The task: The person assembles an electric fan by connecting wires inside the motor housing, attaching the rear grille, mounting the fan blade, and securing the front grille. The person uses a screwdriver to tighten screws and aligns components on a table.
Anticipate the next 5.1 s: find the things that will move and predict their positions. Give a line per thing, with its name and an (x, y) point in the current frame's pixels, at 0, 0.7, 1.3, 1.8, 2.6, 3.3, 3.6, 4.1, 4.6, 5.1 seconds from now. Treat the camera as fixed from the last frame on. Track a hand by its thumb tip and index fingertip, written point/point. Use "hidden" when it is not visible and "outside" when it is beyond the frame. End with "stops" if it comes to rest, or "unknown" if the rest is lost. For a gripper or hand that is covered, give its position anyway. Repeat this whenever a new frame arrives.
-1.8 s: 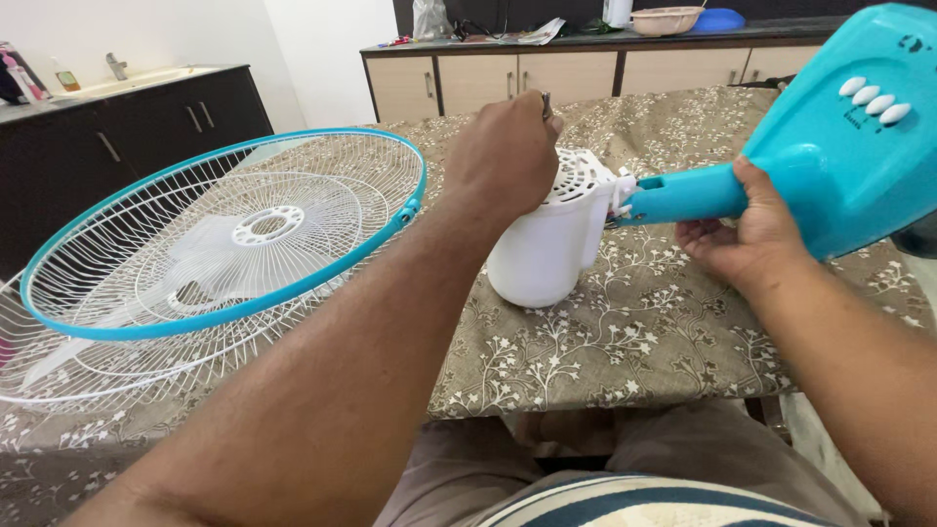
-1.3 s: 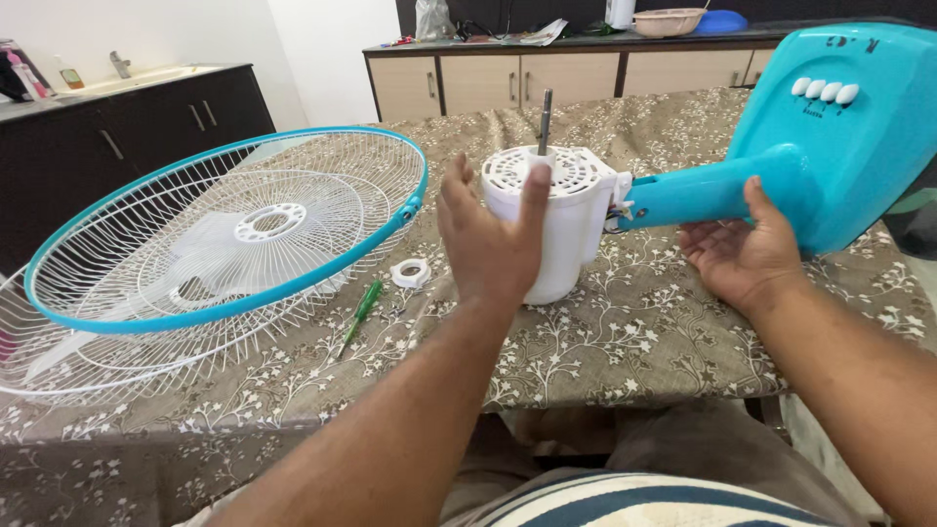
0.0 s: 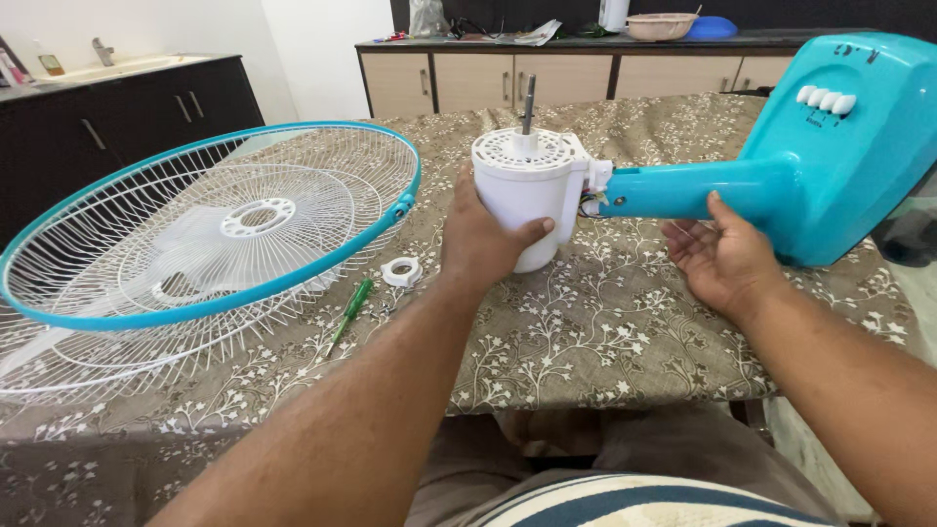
turquoise fan body with white motor: (710, 190) (693, 186) (695, 187) (646, 183) stops
blue-rimmed wire fan grille: (242, 221) (242, 221) (252, 183) outside (520, 95) (515, 127) (527, 134) stops
left hand: (549, 228)/(472, 170) (315, 215)/(359, 252) (337, 230)/(359, 238) (250, 120)/(321, 149) (338, 147)/(393, 202) (305, 142)/(360, 198) (325, 142)/(370, 198) (323, 159)/(365, 209) (345, 165)/(411, 246) (326, 122)/(321, 129)
right hand: (713, 192)/(687, 202) (681, 209)/(747, 194) (682, 189)/(741, 163) (704, 55)/(685, 77) (781, 60)/(708, 57) (752, 105)/(680, 87) (773, 107)/(693, 96) (759, 91)/(686, 85) (771, 60)/(683, 66) (753, 31)/(704, 58)

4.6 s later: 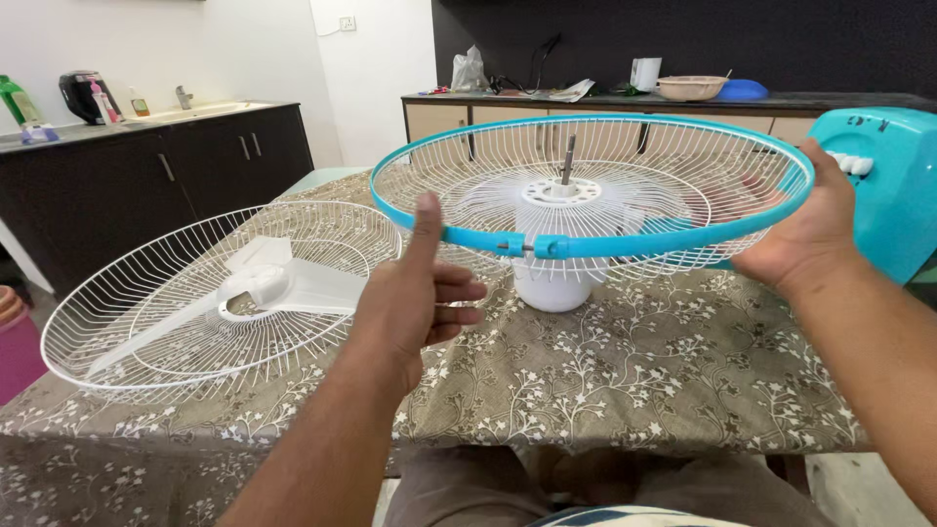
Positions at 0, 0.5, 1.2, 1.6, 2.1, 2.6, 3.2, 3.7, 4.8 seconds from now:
left hand: (422, 207)/(465, 281) (403, 169)/(392, 173) (381, 163)/(389, 173) (364, 170)/(379, 188) (365, 160)/(373, 181) (386, 175)/(390, 180) (375, 201)/(393, 226) (389, 195)/(415, 231) (410, 196)/(363, 238)
right hand: (812, 131)/(726, 132) (794, 105)/(746, 126) (783, 131)/(745, 142) (787, 130)/(751, 142) (791, 150)/(786, 166) (789, 129)/(747, 141) (836, 134)/(750, 165) (803, 140)/(749, 134) (783, 143)/(722, 143)

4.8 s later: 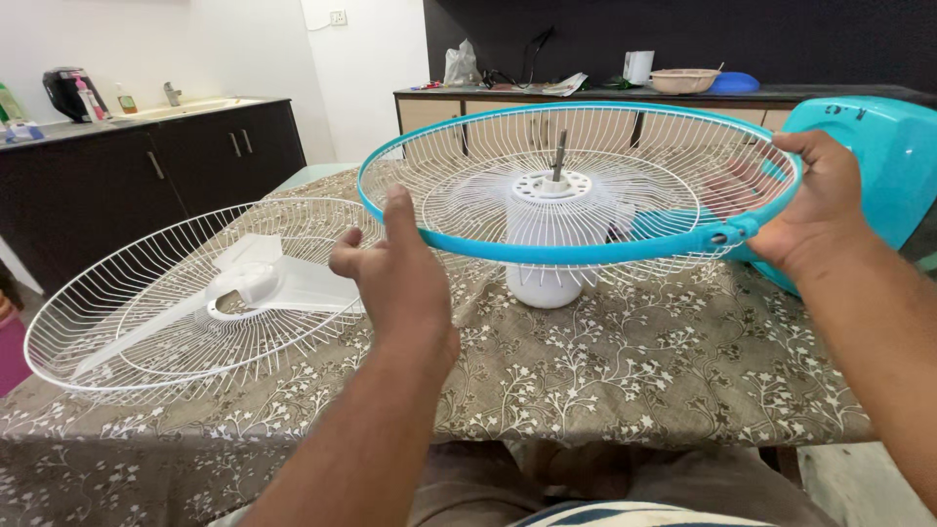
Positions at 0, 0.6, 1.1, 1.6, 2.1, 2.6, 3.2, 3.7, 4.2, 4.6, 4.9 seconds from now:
white plastic lock nut: (433, 300) (433, 300) (433, 300) (433, 300) (433, 300) (433, 300) (437, 297) (377, 273) (461, 73) (575, 80) (571, 100)
left hand: (397, 190)/(352, 234) (371, 129)/(366, 133) (368, 123)/(365, 122) (387, 114)/(353, 128) (344, 136)/(345, 154) (415, 264)/(418, 264) (425, 308)/(418, 309) (386, 292)/(370, 293) (458, 99)/(446, 103) (566, 99)/(556, 91) (557, 115)/(540, 108)
right hand: (776, 133)/(715, 134) (773, 155)/(727, 122) (773, 162)/(748, 120) (763, 161)/(755, 137) (783, 144)/(729, 152) (805, 108)/(820, 114) (768, 99)/(778, 98) (734, 93)/(740, 96) (650, 85)/(650, 38) (592, 106)/(579, 67) (578, 110)/(590, 95)

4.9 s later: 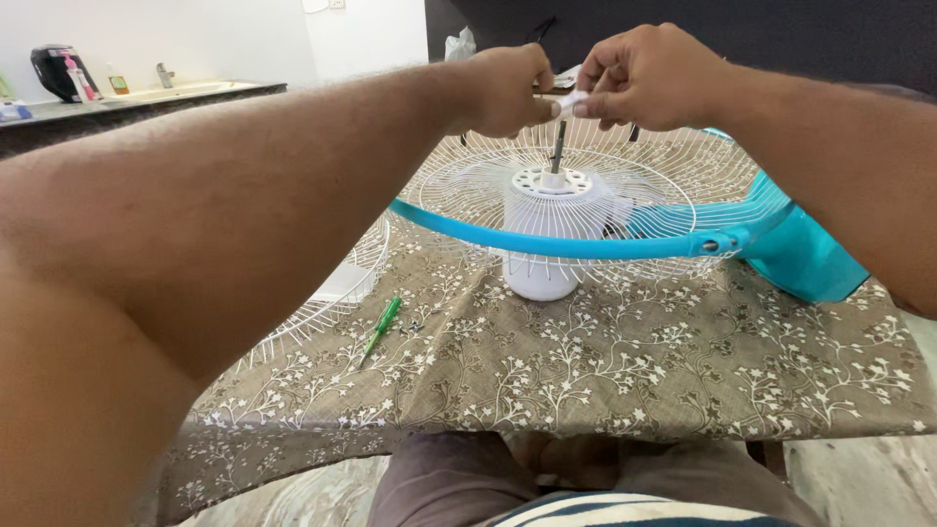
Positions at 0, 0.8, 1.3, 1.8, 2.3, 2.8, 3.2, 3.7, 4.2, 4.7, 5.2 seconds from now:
blue-rimmed wire fan grille: (561, 181) (561, 181) (561, 181) (561, 181) (561, 181) (573, 207) (571, 215) (570, 212) (568, 214) stops
white plastic lock nut: (570, 102) (560, 168) (557, 169) (563, 173) (562, 171) (564, 177) (566, 181) stops
left hand: (556, 117)/(539, 109) (537, 209)/(520, 194) (531, 188)/(512, 181) (545, 178)/(522, 179) (541, 191)/(525, 181) (542, 198)/(525, 182) (535, 202)/(529, 190) (527, 192)/(532, 186) (521, 188)/(521, 175) (539, 199)/(518, 181) (527, 191)/(517, 183)
right hand: (576, 112)/(588, 97) (575, 193)/(582, 173) (572, 193)/(581, 179) (570, 190)/(588, 168) (569, 181)/(576, 159) (574, 194)/(569, 166) (578, 196)/(572, 166) (571, 201)/(580, 165) (570, 208)/(590, 187) (567, 205)/(571, 175) (561, 213)/(575, 182)

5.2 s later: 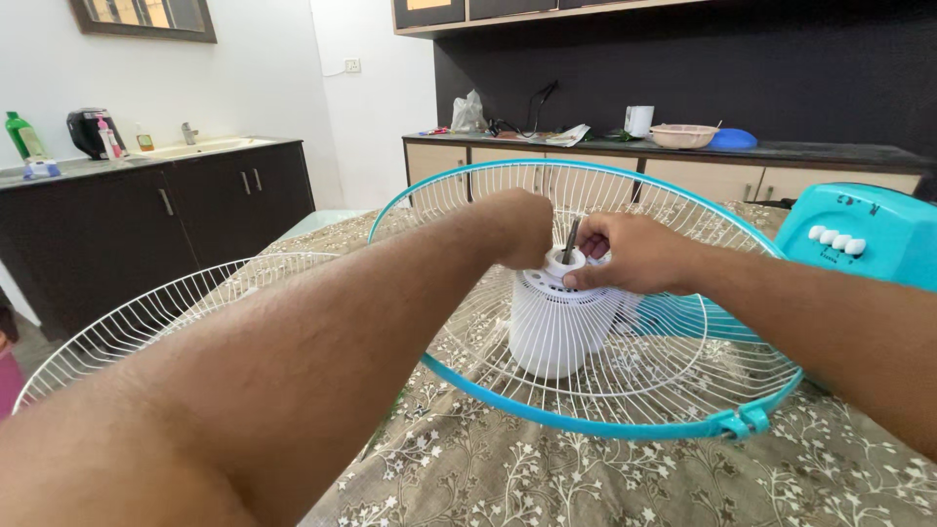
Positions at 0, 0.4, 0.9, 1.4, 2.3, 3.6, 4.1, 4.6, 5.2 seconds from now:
turquoise fan body with white motor: (710, 318) (710, 318) (710, 318) (710, 318) (710, 318) (710, 318) (691, 329) (691, 327) (721, 320)
blue-rimmed wire fan grille: (571, 291) (571, 291) (571, 291) (571, 291) (569, 289) (568, 284) (579, 284) (583, 281) (578, 274)
left hand: (532, 262)/(522, 252) (564, 286)/(520, 259) (522, 255)/(521, 245) (535, 272)/(519, 251) (526, 266)/(522, 248) (456, 215)/(427, 182) (407, 267)/(425, 274) (408, 249)/(420, 257) (410, 235)/(414, 253)
right hand: (566, 285)/(579, 252) (573, 285)/(600, 281) (572, 277)/(587, 267) (576, 284)/(594, 273) (579, 289)/(583, 246) (568, 287)/(579, 244) (581, 292)/(586, 255) (579, 289)/(616, 265) (589, 287)/(595, 245)

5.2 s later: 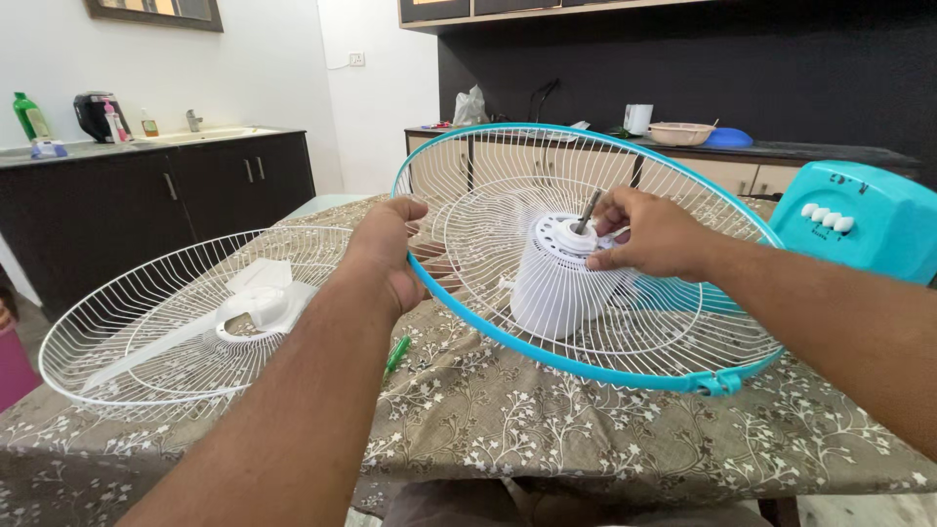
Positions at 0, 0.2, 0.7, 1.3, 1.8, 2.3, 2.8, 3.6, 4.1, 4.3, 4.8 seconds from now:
turquoise fan body with white motor: (710, 296) (710, 296) (710, 296) (716, 288) (713, 281) (707, 285) (689, 284) (717, 280) (716, 279) (722, 276) (711, 284)
left hand: (417, 202)/(420, 223) (418, 196)/(438, 223) (414, 204)/(415, 226) (432, 202)/(438, 211) (432, 227)/(433, 212) (429, 258)/(427, 237) (423, 271)/(415, 245) (413, 266)/(408, 240) (417, 264)/(404, 237) (418, 260)/(404, 238) (418, 269)/(407, 236)
right hand: (587, 262)/(595, 222) (593, 265)/(596, 235) (691, 198)/(727, 181) (750, 240)/(741, 250) (753, 240)/(750, 241) (748, 253)/(743, 251) (699, 243)/(737, 194) (567, 263)/(600, 240) (565, 254)/(601, 243) (569, 254)/(600, 241) (563, 258)/(609, 267)

